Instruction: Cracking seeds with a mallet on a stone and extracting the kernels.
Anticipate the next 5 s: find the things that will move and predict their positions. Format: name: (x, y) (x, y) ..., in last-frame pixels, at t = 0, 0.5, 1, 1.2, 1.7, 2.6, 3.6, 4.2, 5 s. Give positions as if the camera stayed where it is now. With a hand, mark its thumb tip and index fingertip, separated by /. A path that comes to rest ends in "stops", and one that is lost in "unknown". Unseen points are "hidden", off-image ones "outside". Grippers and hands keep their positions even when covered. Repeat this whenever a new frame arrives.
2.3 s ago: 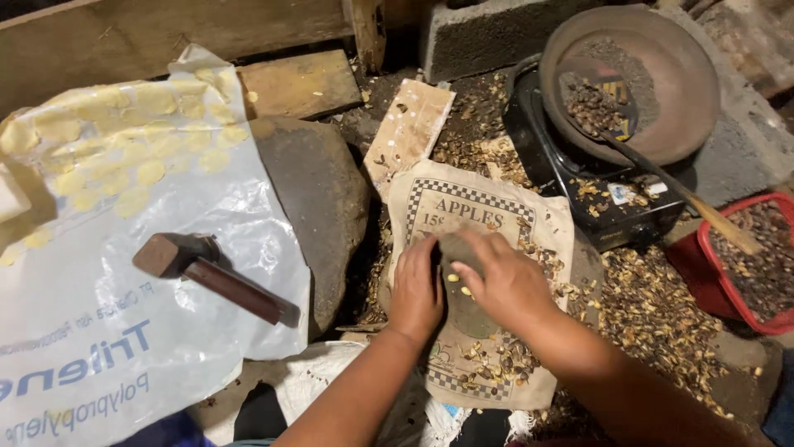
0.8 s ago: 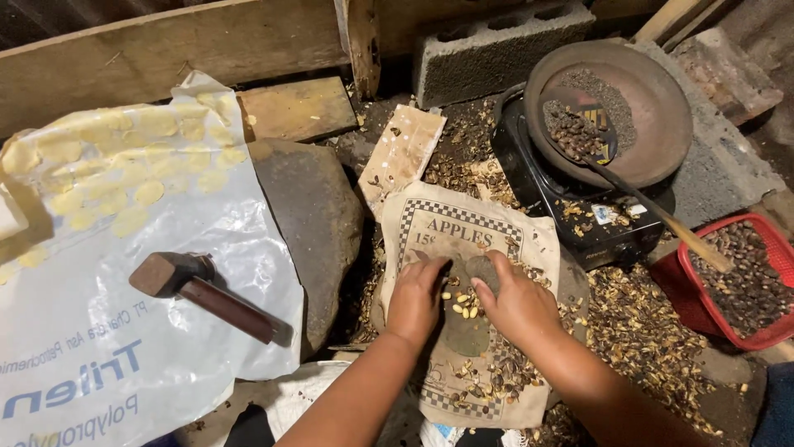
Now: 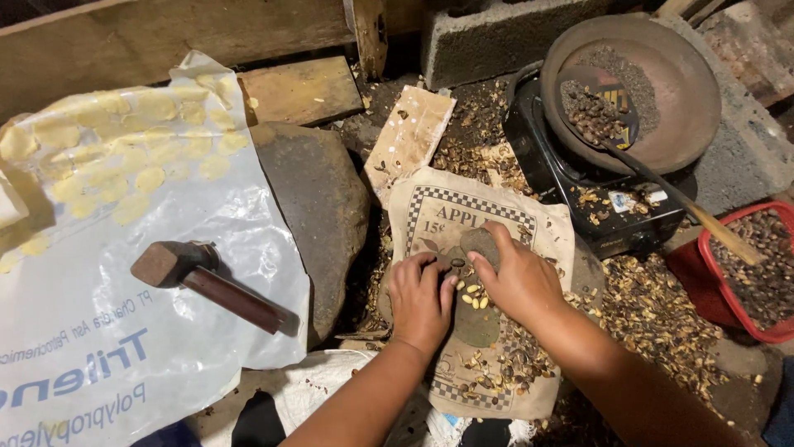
round grey stone: (480, 246) (458, 258) (459, 255) (495, 261) (533, 261) stops
brown mallet: (202, 281) (202, 281) (202, 281) (202, 281) (202, 281) (202, 281) (202, 281) (202, 281) (181, 253)
handful of pale yellow kernels: (473, 296) (473, 296) (473, 296) (473, 296) (473, 296) (467, 301) (445, 335) (430, 320) hidden
left hand: (457, 279)/(445, 268) (466, 292)/(431, 251) (468, 296)/(436, 250) (468, 297)/(437, 250) (463, 323)/(437, 274) (444, 322)/(434, 282) (423, 283)/(447, 293) (424, 279)/(439, 280) (142, 212)/(156, 199)
right hand: (477, 257)/(487, 230) (465, 278)/(458, 245) (457, 278)/(460, 245) (493, 277)/(489, 244) (466, 306)/(468, 302) (477, 284)/(467, 271) (459, 303)/(457, 296) (458, 285)/(450, 288) (213, 274)/(230, 252)

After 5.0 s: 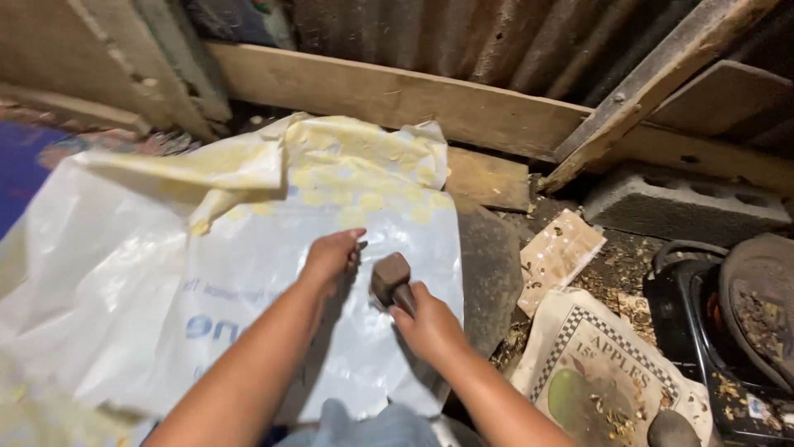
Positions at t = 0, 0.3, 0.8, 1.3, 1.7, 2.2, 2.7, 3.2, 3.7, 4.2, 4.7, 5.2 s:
brown mallet: (399, 291) (441, 270) (435, 242) (447, 210) (427, 236) (441, 222) (449, 185) (416, 206) (385, 236) (403, 222) (426, 144) (376, 199)
left hand: (354, 236)/(363, 230) (396, 244)/(398, 240) (394, 249)/(392, 242) (408, 250)/(402, 245) (387, 246)/(382, 246) (381, 252)/(377, 247) (393, 258)/(384, 249) (373, 252)/(376, 244) (354, 256)/(351, 253) (341, 262)/(347, 254) (372, 247)/(363, 212) (340, 253)/(334, 250)
right hand: (398, 315)/(411, 300) (442, 298)/(456, 295) (438, 252)/(465, 252) (448, 233)/(467, 241) (426, 254)/(452, 253) (435, 241)/(461, 244) (443, 211)/(450, 222) (410, 236)/(437, 240) (391, 260)/(415, 262) (407, 241)/(434, 241) (430, 179)/(437, 196) (378, 222)/(405, 228)

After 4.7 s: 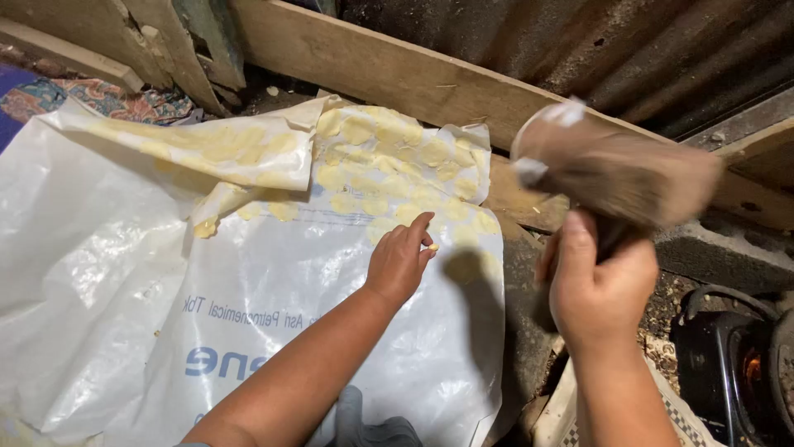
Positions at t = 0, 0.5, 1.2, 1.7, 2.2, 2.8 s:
brown mallet: (610, 199) (472, 218) (513, 224) (423, 241) (417, 232) (415, 316)
left hand: (430, 256)/(430, 218) (397, 258)/(390, 253) (397, 259)/(394, 251) (374, 258)/(373, 258) (372, 260)/(371, 262) (373, 258)/(372, 252)
right hand: (562, 222)/(561, 242) (453, 237)/(476, 246) (469, 250)/(468, 264) (419, 255)/(443, 258) (408, 252)/(432, 255) (409, 339)/(431, 331)

